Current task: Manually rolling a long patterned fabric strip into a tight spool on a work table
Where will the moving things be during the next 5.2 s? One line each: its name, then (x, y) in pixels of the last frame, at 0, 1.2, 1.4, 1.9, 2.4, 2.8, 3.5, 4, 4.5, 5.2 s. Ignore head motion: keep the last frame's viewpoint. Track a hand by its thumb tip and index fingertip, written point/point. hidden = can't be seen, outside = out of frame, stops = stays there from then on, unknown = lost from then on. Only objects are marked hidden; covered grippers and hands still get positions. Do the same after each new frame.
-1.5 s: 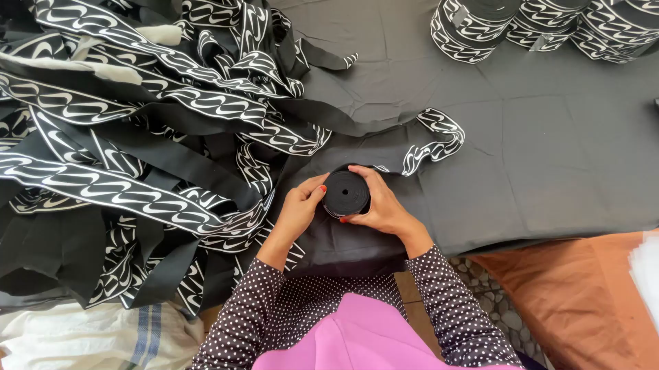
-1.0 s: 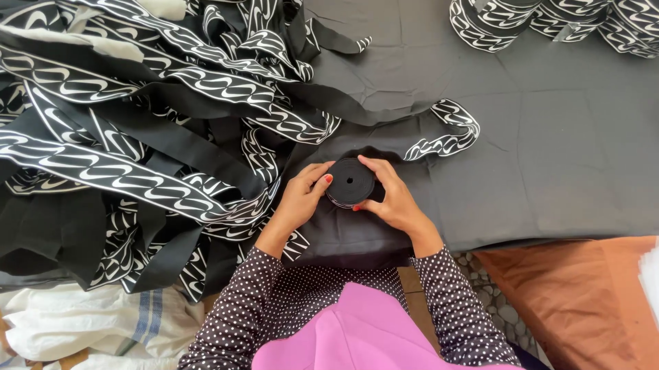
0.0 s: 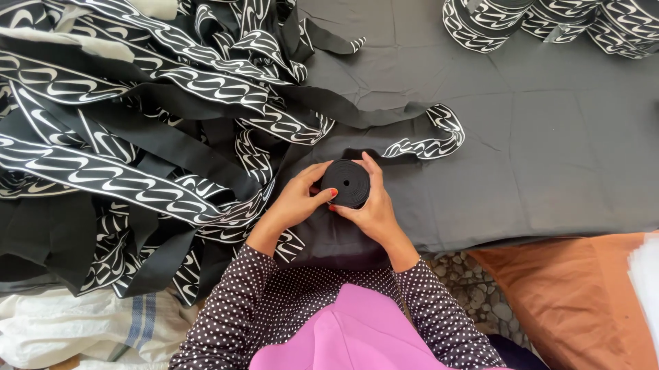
long black-and-white patterned fabric strip: (443, 136) (443, 136) (443, 136) (443, 136) (443, 136) (428, 157) (429, 149) (429, 149) (429, 149) (422, 149)
left hand: (336, 193)/(334, 163) (339, 210)/(329, 165) (340, 210)/(330, 162) (338, 213)/(331, 156) (341, 212)/(343, 167) (340, 211)/(344, 165) (335, 210)/(343, 166) (338, 210)/(343, 165) (322, 211)/(323, 148) (322, 154)/(320, 159)
right hand: (329, 209)/(364, 153) (335, 216)/(370, 162) (339, 210)/(371, 155) (343, 210)/(365, 153) (368, 168)/(361, 143) (377, 179)/(375, 174) (338, 210)/(348, 163) (346, 198)/(364, 174) (330, 214)/(354, 156) (326, 225)/(325, 160)

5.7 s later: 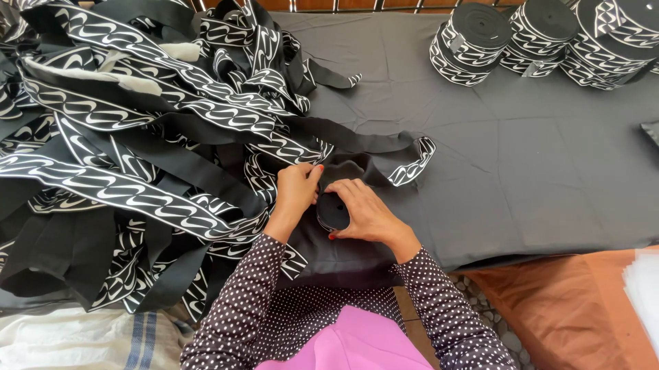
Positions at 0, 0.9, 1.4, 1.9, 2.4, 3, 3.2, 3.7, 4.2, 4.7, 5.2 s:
black roll of patterned fabric strip: (336, 210) (343, 205) stops
long black-and-white patterned fabric strip: (411, 169) (410, 154) stops
left hand: (321, 169)/(321, 173) (327, 208)/(324, 188) (340, 231)/(327, 191) (343, 225)/(321, 197) (328, 225)/(322, 185) (340, 230)/(326, 187) (341, 230)/(327, 188) (341, 231)/(326, 188) (341, 224)/(322, 182) (336, 226)/(330, 177) (339, 233)/(334, 178)
right hand: (332, 238)/(327, 192) (339, 232)/(347, 173) (346, 230)/(351, 162) (341, 228)/(364, 174) (324, 220)/(355, 171) (342, 237)/(343, 168) (342, 236)/(359, 166) (350, 228)/(364, 173) (355, 211)/(370, 180) (346, 220)/(363, 183) (344, 228)/(356, 175)

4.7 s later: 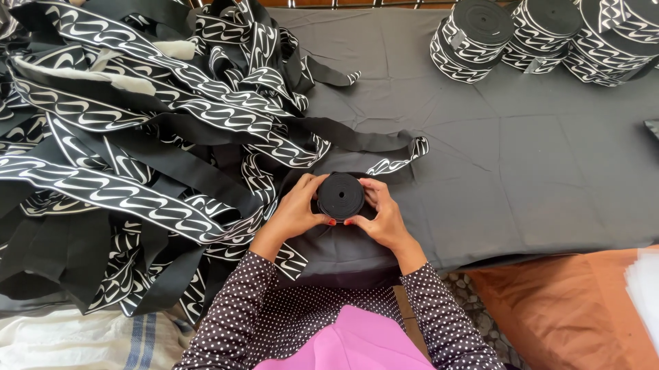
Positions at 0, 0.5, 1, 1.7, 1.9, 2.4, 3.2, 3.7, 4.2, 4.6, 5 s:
left hand: (335, 227)/(329, 177) (338, 235)/(333, 179) (343, 219)/(324, 179) (343, 228)/(324, 179) (342, 227)/(326, 177) (342, 232)/(331, 177) (326, 186)/(324, 182) (325, 185)/(324, 179) (321, 183)/(327, 176) (319, 196)/(327, 176) (329, 224)/(327, 182)
right hand: (345, 221)/(362, 183) (343, 229)/(355, 175) (352, 210)/(370, 180) (348, 214)/(363, 175) (348, 216)/(361, 174) (352, 218)/(363, 169) (348, 216)/(361, 174) (318, 230)/(335, 177) (324, 223)/(361, 176) (346, 223)/(362, 158) (353, 221)/(369, 163)

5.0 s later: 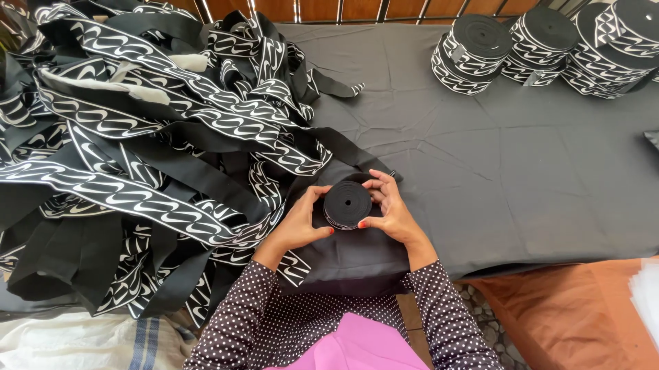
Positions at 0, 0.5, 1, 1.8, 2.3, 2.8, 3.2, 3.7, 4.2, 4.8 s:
long black-and-white patterned fabric strip: (373, 165) (373, 165) (373, 165) (357, 160) (404, 155) (356, 155) (347, 130) (431, 128) (345, 120) (414, 123)
left hand: (333, 230)/(331, 190) (337, 234)/(332, 190) (343, 237)/(341, 180) stops
right hand: (357, 227)/(373, 171) (359, 222)/(366, 175) (363, 218)/(373, 176) (352, 157)/(369, 143) (442, 171)/(443, 158) (355, 165)/(352, 128) (369, 140)/(358, 128) (458, 142)/(455, 128) (309, 132)/(306, 101) (439, 130)/(438, 131)

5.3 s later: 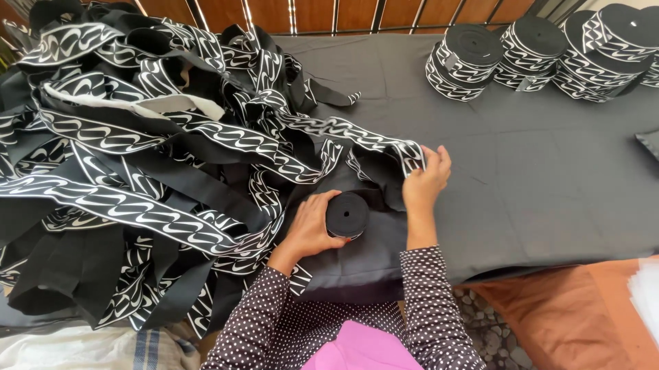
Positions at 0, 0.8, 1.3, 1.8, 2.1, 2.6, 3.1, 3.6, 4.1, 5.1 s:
long black-and-white patterned fabric strip: (396, 148) (332, 134) (408, 97) (383, 142) stops
right hand: (421, 172)/(423, 151) (276, 151)/(276, 137) (467, 122)/(468, 118) (419, 157)/(453, 140) (374, 207)/(376, 202) (356, 233)/(364, 189) (359, 230)/(355, 188) (339, 245)/(358, 189) (342, 242)/(359, 185) (348, 247)/(361, 188)

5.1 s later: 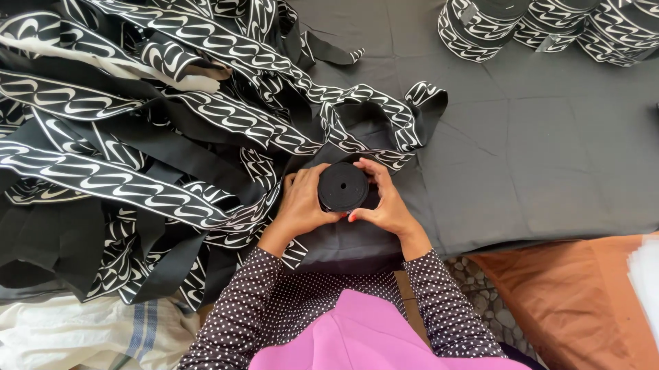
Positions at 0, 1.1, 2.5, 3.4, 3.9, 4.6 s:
left hand: (339, 218)/(330, 167) (341, 219)/(330, 165) (343, 218)/(331, 163) (347, 215)/(332, 166) (314, 184)/(338, 185) (297, 192)/(354, 190)
right hand: (346, 222)/(362, 159) (343, 222)/(357, 162) (343, 218)/(359, 150) (362, 186)/(369, 163) (355, 225)/(380, 162) (342, 216)/(324, 161)

